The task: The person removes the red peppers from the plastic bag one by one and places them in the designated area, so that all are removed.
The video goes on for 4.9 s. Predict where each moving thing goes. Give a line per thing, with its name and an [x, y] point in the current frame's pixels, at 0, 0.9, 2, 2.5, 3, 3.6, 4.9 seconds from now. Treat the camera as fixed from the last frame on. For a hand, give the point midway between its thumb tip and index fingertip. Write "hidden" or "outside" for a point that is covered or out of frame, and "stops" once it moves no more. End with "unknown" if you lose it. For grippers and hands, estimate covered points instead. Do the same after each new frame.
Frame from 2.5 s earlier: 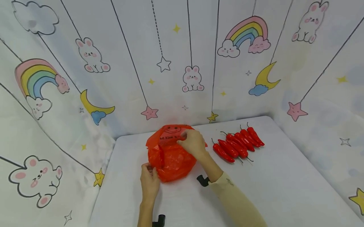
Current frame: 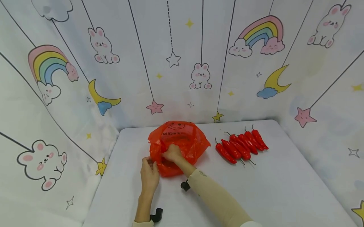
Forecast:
red pepper: [163, 149] [164, 149] [165, 146] [166, 146] [167, 145] [169, 143] [173, 137]
right hand: [164, 154] [165, 154] [169, 152] [171, 151] [171, 151] [172, 148] [177, 141]

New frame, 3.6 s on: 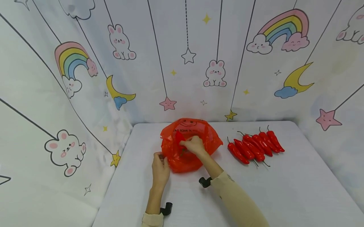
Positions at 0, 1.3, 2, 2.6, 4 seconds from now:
red pepper: [180, 139] [184, 134] [192, 133] [209, 132] [227, 149]
right hand: [183, 145] [188, 138] [196, 137] [214, 137] [232, 153]

